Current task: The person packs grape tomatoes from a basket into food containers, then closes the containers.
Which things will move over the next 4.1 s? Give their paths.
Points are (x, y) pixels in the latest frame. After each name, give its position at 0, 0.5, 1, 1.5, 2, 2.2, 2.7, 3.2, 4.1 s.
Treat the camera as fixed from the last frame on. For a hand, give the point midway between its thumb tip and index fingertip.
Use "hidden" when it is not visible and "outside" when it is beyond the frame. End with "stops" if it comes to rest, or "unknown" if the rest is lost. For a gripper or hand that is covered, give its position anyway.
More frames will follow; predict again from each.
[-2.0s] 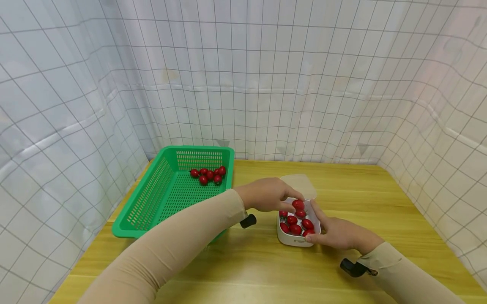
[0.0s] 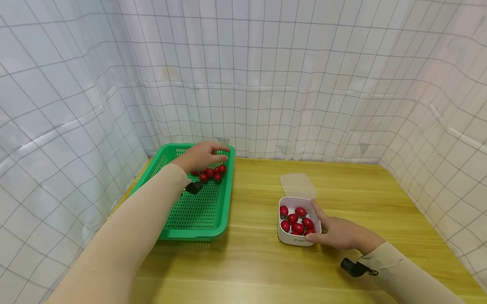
left hand: (223, 156) (209, 175) (211, 178) (211, 183) (214, 185) (213, 185) (214, 186) (213, 186) (214, 178)

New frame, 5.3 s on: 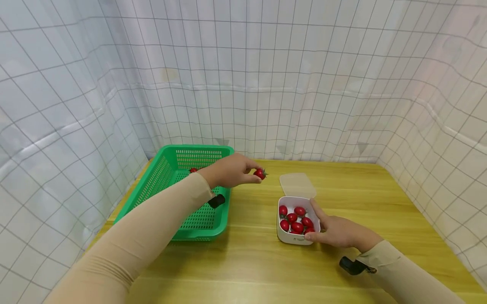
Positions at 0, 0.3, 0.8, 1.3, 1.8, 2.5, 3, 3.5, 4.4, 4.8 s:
red grape tomato: (259, 174) (275, 185) (291, 199) (297, 204) (298, 206) (292, 216) stops
left hand: (255, 179) (270, 191) (285, 204) (291, 209) (293, 210) (295, 210) (288, 199) (242, 162) (195, 177) (198, 182)

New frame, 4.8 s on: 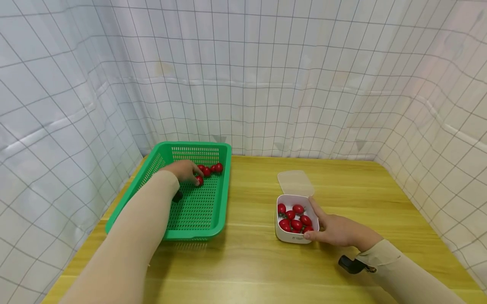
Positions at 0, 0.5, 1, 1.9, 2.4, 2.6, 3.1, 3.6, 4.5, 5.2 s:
red grape tomato: (199, 181) (198, 182) (198, 183) (198, 184) (198, 184) (197, 184) (198, 183) (197, 176) (235, 165) (271, 185)
left hand: (194, 181) (193, 184) (193, 184) (193, 184) (193, 185) (193, 185) (193, 185) (192, 178) (231, 171) (267, 192)

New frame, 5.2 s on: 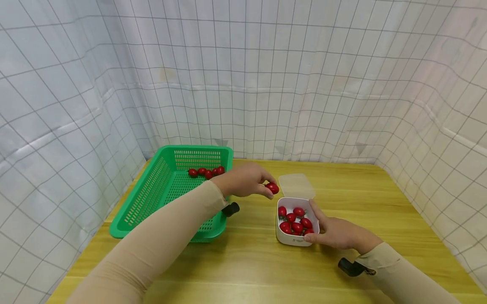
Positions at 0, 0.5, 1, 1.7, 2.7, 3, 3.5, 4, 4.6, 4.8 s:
red grape tomato: (272, 187) (285, 197) (289, 202) (295, 204) (299, 213) stops
left hand: (267, 194) (280, 203) (284, 208) (289, 207) (247, 153) (221, 154) (213, 170) (215, 176) (213, 179) (211, 184)

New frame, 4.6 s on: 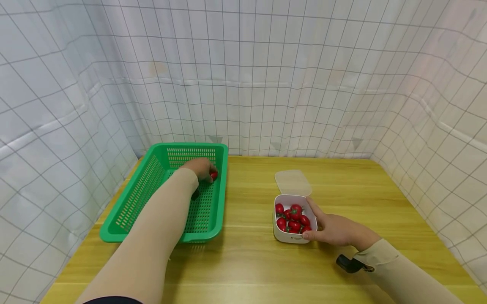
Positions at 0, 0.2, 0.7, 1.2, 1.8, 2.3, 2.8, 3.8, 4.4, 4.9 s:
red grape tomato: (214, 175) (213, 174) (205, 178) (206, 178) (207, 179) (208, 180) (209, 171) (223, 162) (241, 165) (260, 175)
left hand: (207, 177) (206, 182) (199, 174) (197, 179) (199, 181) (200, 182) (202, 173) (218, 168) (235, 172) (253, 181)

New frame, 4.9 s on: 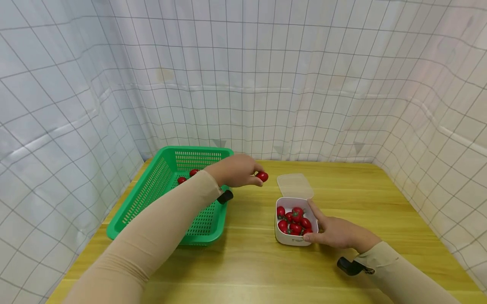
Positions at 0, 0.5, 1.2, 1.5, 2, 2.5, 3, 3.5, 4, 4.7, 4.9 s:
red grape tomato: (262, 177) (280, 189) (292, 201) (293, 203) (294, 204) (282, 213) stops
left hand: (255, 183) (273, 196) (283, 207) (284, 208) (285, 210) (289, 208) (269, 179) (200, 160) (178, 174) (173, 181) (173, 180)

